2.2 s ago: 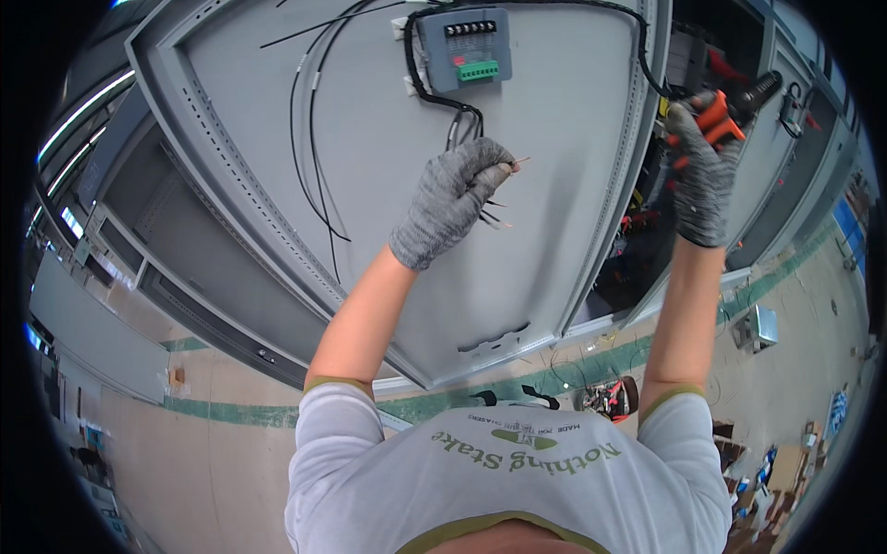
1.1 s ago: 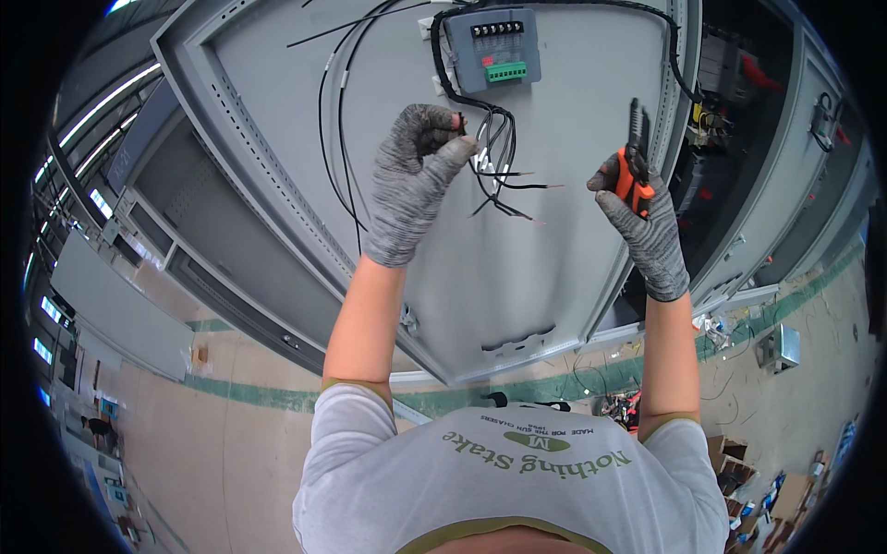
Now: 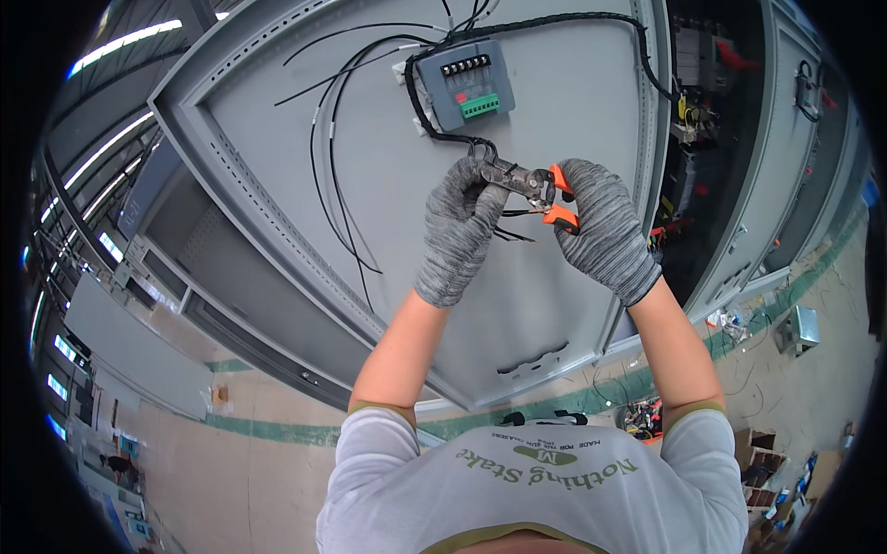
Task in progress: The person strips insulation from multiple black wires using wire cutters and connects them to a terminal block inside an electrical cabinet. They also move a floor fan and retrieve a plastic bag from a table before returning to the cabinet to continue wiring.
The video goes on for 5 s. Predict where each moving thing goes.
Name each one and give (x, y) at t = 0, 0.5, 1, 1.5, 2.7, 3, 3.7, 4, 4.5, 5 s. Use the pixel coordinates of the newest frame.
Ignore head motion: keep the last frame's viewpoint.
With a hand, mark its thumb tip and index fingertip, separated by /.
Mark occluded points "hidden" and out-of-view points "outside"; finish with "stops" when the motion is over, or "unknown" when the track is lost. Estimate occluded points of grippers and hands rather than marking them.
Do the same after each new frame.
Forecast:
orange-handled wire stripper: (542, 188) (544, 192) (556, 193) (620, 160) (539, 185) (538, 188) (545, 193) (676, 122) (625, 326) (621, 484)
left hand: (501, 185)/(500, 174) (504, 185)/(503, 171) (505, 178)/(508, 173) (482, 171)/(485, 181) (495, 188)/(501, 179) (498, 189)/(502, 182) (495, 189)/(502, 183) (494, 204)/(499, 197) (498, 334)/(499, 333) (566, 441)/(567, 438)
right hand: (563, 220)/(564, 167) (564, 220)/(567, 169) (567, 228)/(555, 193) (602, 193)/(597, 158) (569, 208)/(560, 165) (566, 211)/(558, 168) (561, 216)/(557, 176) (630, 169)/(619, 136) (617, 355)/(611, 333) (609, 485)/(616, 494)

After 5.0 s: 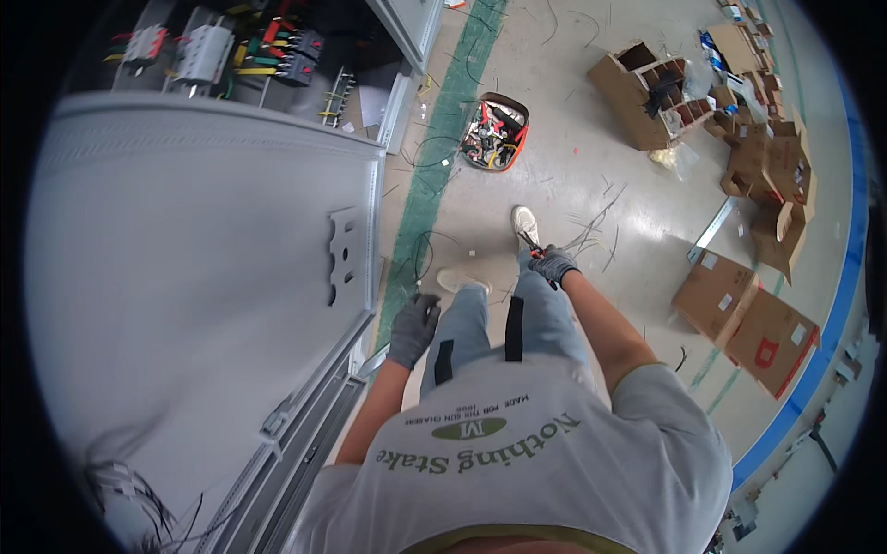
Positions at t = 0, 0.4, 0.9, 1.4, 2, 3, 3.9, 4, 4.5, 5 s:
orange-handled wire stripper: (538, 253) (497, 169) (479, 149) (479, 149) hidden hidden hidden hidden hidden hidden
yellow-handled cutting pliers: (500, 147) (500, 147) (500, 147) (507, 153) (463, 189) (101, 398) hidden hidden hidden hidden
left hand: (436, 310)/(434, 303) (461, 326)/(458, 322) (472, 328)/(469, 324) (464, 321)/(463, 318) (459, 163)/(459, 148) outside unknown
right hand: (529, 263)/(546, 254) (493, 171)/(510, 171) (504, 152)/(509, 145) (517, 143)/(520, 144) (487, 192)/(479, 180) (149, 477)/(147, 442) unknown

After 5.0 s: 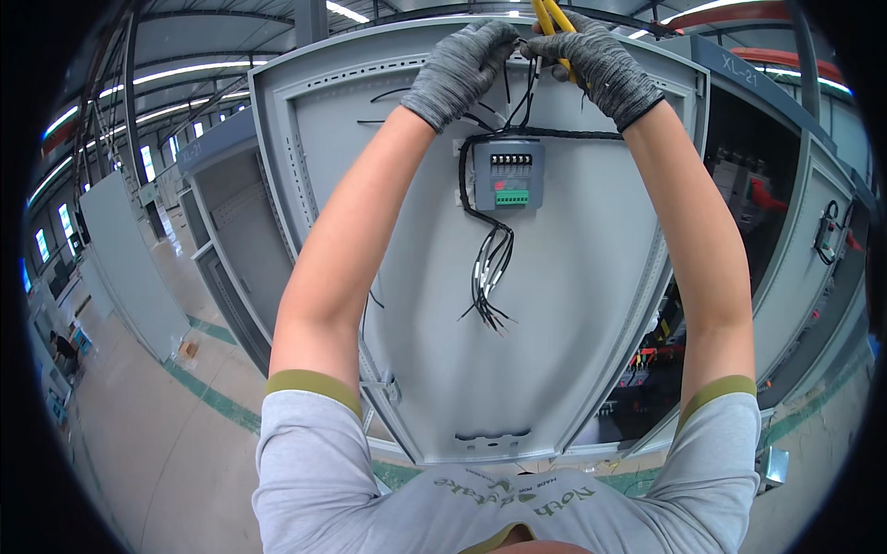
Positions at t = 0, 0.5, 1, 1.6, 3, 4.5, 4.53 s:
yellow-handled cutting pliers: (547, 14) (560, 21) (562, 33) (564, 31) (554, 45) (589, 64) (593, 65)
left hand: (514, 47)/(516, 35) (529, 77)/(504, 51) (545, 88)/(535, 83) (533, 74)/(533, 72) (536, 56)/(529, 27) (532, 47)/(540, 47) (533, 46)/(540, 46)
right hand: (528, 46)/(532, 31) (528, 49)/(537, 36) (537, 53)/(551, 33) (546, 50)/(544, 35) (520, 33)/(523, 22) (588, 83)/(600, 80) (588, 83)/(600, 73)

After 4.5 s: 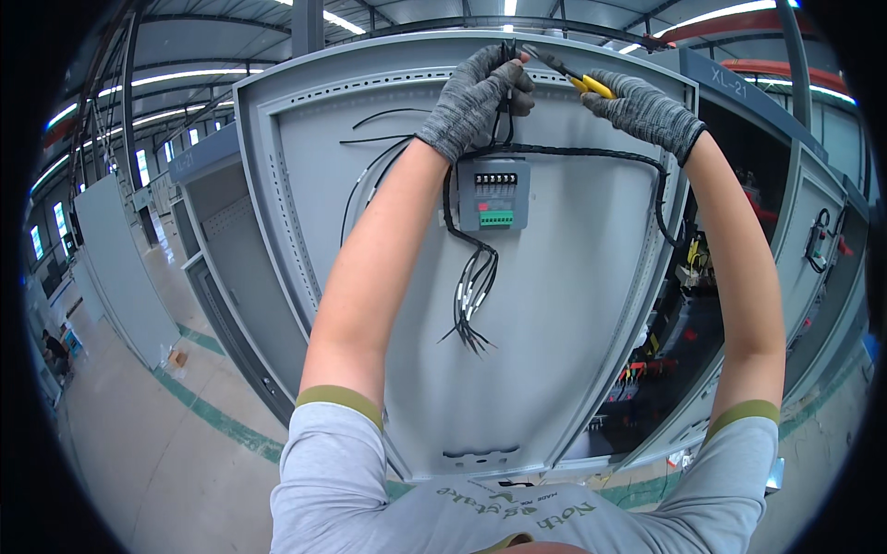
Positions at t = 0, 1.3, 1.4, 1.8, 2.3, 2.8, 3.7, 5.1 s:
yellow-handled cutting pliers: (581, 80) (575, 51) (574, 53) (569, 56) (572, 56) (581, 63) (510, 23) (548, 31)
right hand: (576, 100)/(588, 89) (578, 69)/(587, 48) (579, 72)/(584, 48) (571, 76)/(575, 55) (571, 70)/(571, 50) (590, 78)/(580, 50) (511, 41)/(507, 31) (526, 43)/(532, 44)

